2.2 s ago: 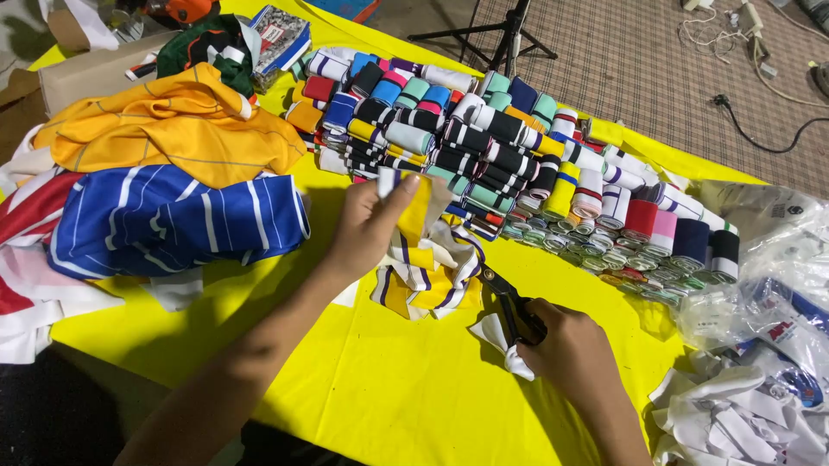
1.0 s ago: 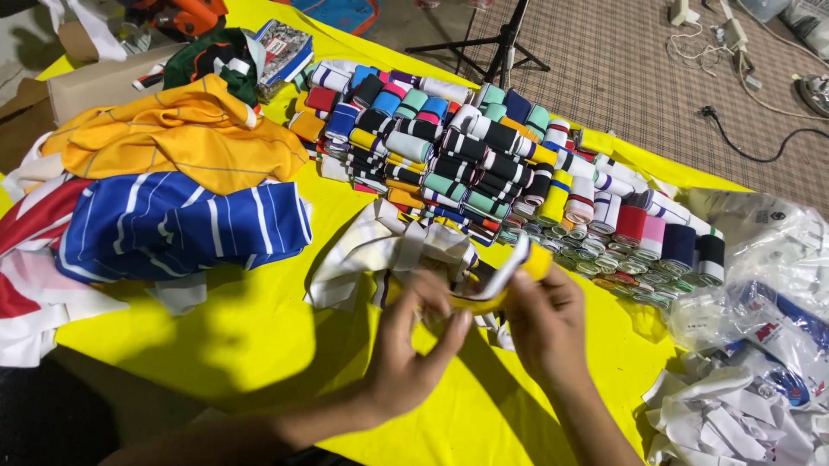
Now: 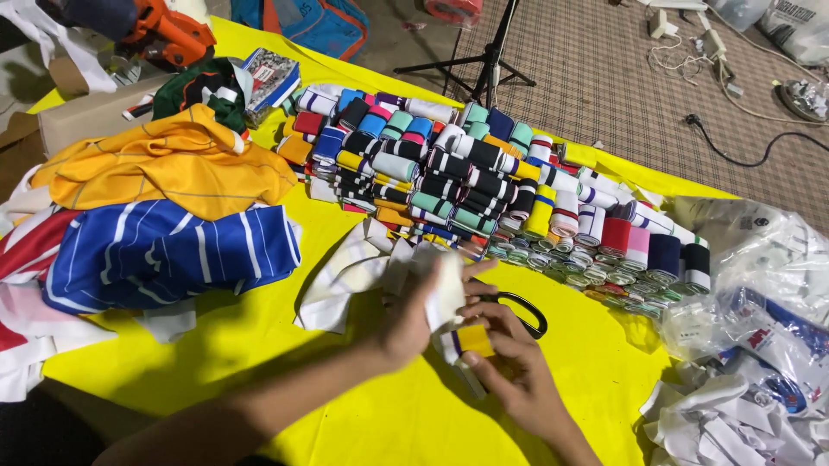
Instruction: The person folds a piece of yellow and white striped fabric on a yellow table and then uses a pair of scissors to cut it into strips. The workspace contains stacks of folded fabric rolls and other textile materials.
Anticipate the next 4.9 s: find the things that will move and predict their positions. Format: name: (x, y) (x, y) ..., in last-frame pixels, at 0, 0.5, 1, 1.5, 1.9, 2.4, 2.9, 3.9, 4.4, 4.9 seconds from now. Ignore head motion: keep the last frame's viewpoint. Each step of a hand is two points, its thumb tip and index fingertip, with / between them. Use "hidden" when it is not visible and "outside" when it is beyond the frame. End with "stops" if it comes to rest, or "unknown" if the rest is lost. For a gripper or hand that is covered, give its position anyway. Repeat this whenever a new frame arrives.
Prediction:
narrow yellow, purple and white fabric strip: (464, 326) (475, 323) (471, 312) (479, 319) (485, 321) (486, 325) (484, 326) (438, 274) (438, 276) (459, 302)
left hand: (437, 266)/(482, 251) (473, 300)/(501, 262) (450, 266)/(476, 250) (461, 283)/(500, 280) (486, 324)/(515, 304) (483, 319)/(513, 304) (481, 316)/(512, 299) (371, 186)/(397, 170) (369, 190)/(394, 173) (497, 224)/(522, 237)
right hand: (464, 355)/(450, 348) (467, 341)/(457, 331) (471, 337)/(484, 357) (479, 331)/(495, 350) (482, 328)/(485, 341) (478, 329)/(503, 361) (473, 329)/(499, 361) (500, 346)/(488, 351) (508, 360)/(507, 371) (472, 376)/(475, 394)

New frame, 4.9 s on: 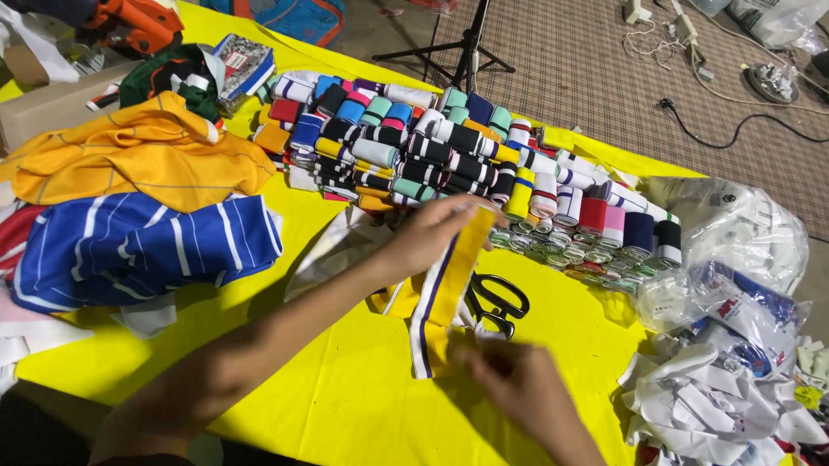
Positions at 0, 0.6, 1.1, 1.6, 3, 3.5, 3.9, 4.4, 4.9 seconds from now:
narrow yellow, purple and white fabric strip: (443, 287) (437, 295) stops
left hand: (478, 210)/(503, 222) (471, 229)/(495, 213) (455, 242)/(459, 227) (455, 249)/(459, 225) (448, 255)/(458, 246) (447, 251)/(450, 219) (453, 249)/(458, 231) (451, 247)/(457, 237) (450, 256)/(453, 242)
right hand: (458, 359)/(461, 377) (467, 244)/(472, 242) (463, 251)/(465, 250) (467, 253)/(466, 252) (468, 262)/(466, 253) (464, 259)/(470, 241) (475, 257)/(476, 246) stops

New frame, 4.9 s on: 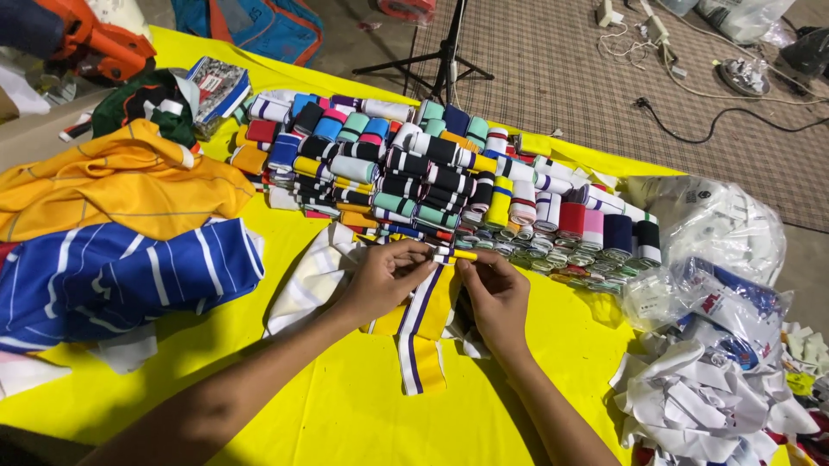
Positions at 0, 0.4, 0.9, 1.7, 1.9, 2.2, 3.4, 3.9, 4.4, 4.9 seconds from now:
narrow yellow, purple and white fabric strip: (427, 311) (426, 312) (426, 311) (432, 300) (432, 299) (429, 303) (436, 287) stops
left hand: (435, 265)/(437, 251) (429, 265)/(441, 248) (421, 255)/(440, 251) (429, 262)/(441, 247) (424, 258)/(441, 249) (432, 264)/(442, 252) (434, 258)/(444, 245) (438, 268)/(442, 252) (447, 286)/(444, 268) (443, 291)/(440, 280)

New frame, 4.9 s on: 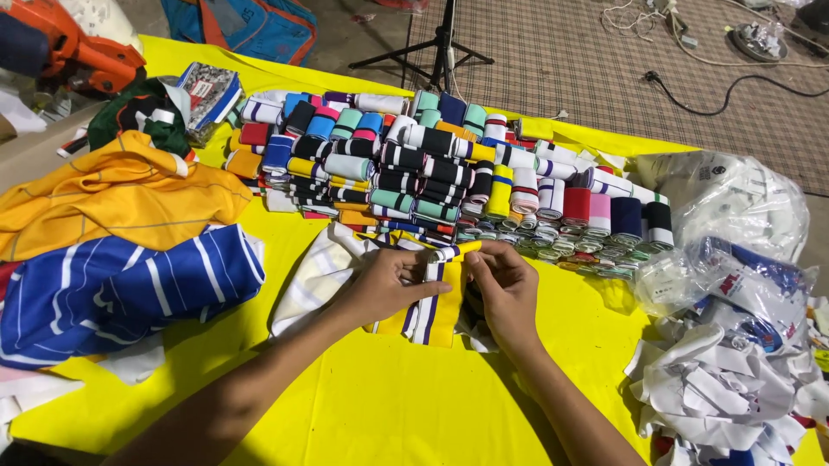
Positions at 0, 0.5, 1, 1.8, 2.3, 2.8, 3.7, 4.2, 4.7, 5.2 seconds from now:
left hand: (445, 291)/(442, 279) (432, 262)/(442, 245) (423, 253)/(438, 256) (439, 268)/(447, 253) (423, 264)/(440, 251) (437, 269)/(447, 244) (433, 259)/(446, 240) (439, 275)/(444, 245) (434, 263)/(445, 249) (426, 270)/(448, 256)
right hand: (470, 259)/(469, 245) (464, 259)/(465, 246) (458, 265)/(458, 248) (452, 264)/(449, 244) (457, 271)/(451, 256) (455, 270)/(459, 243) (459, 266)/(449, 233) (462, 261)/(456, 250) (460, 260)/(452, 242) (460, 272)/(449, 254)

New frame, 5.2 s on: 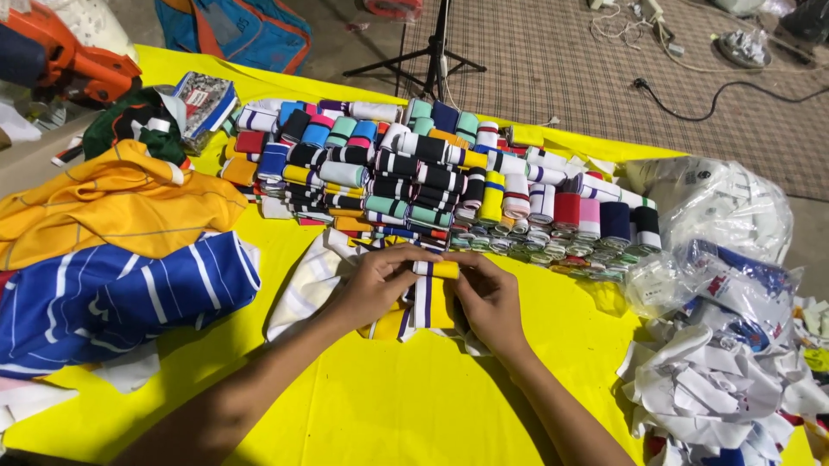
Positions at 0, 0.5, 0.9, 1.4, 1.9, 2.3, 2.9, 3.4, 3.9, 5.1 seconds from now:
narrow yellow, purple and white fabric strip: (435, 285) (436, 275) (434, 280) (437, 275) (441, 268) (434, 271) (464, 249) (552, 211) (547, 200) (545, 204)
large yellow and white striped fabric piece: (320, 277) (320, 277) (320, 277) (320, 277) (320, 277) (320, 277) (320, 277) (320, 277) (320, 277) (369, 286)
left hand: (420, 274)/(441, 259) (427, 273)/(427, 222) (427, 275)/(436, 258) (426, 273)/(433, 262) (432, 276)/(441, 250) (427, 273)/(435, 249) (444, 254)/(453, 234) (560, 181)/(566, 175) (555, 178)/(558, 177) (411, 300)/(414, 280)
right hand: (454, 276)/(443, 258) (453, 272)/(456, 243) (450, 273)/(450, 258) (443, 276)/(446, 252) (452, 274)/(455, 254) (454, 276)/(450, 266) (461, 261)/(476, 242) (553, 216)/(566, 201) (554, 219)/(559, 198) (462, 319)/(476, 292)

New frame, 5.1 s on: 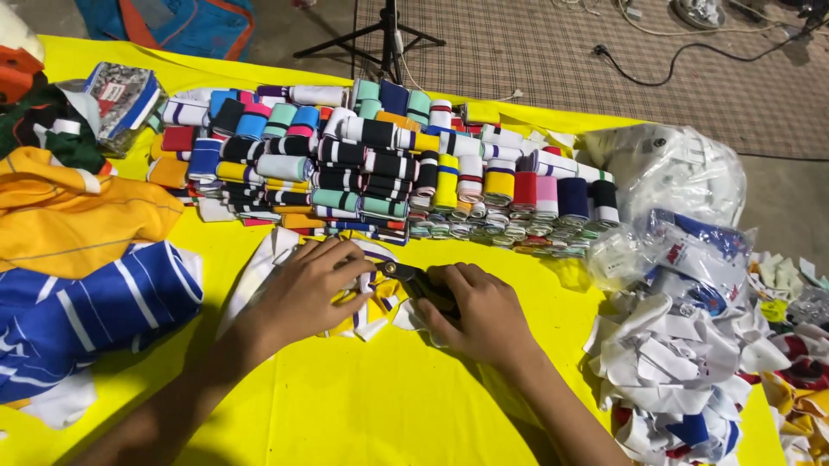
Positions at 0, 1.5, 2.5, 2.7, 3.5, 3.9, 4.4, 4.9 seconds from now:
black scissors: (425, 285) (467, 278) (445, 273) stops
large yellow and white striped fabric piece: (317, 285) (309, 288) (364, 314) (364, 317) (402, 299) (380, 297) (375, 296) (364, 293)
left hand: (367, 294)/(369, 272) (369, 326)/(374, 299) (366, 294)/(370, 288) (364, 292)/(362, 284) (323, 266)/(337, 276) (407, 349)/(423, 339) (359, 309)/(382, 283) (396, 369)/(369, 377)
right hand: (421, 309)/(435, 279) (477, 320)/(498, 286) (395, 354)/(409, 335) (415, 328)/(414, 331) (510, 251)/(447, 258) (485, 271)/(426, 287) (416, 331)/(396, 311) (440, 298)/(423, 295)

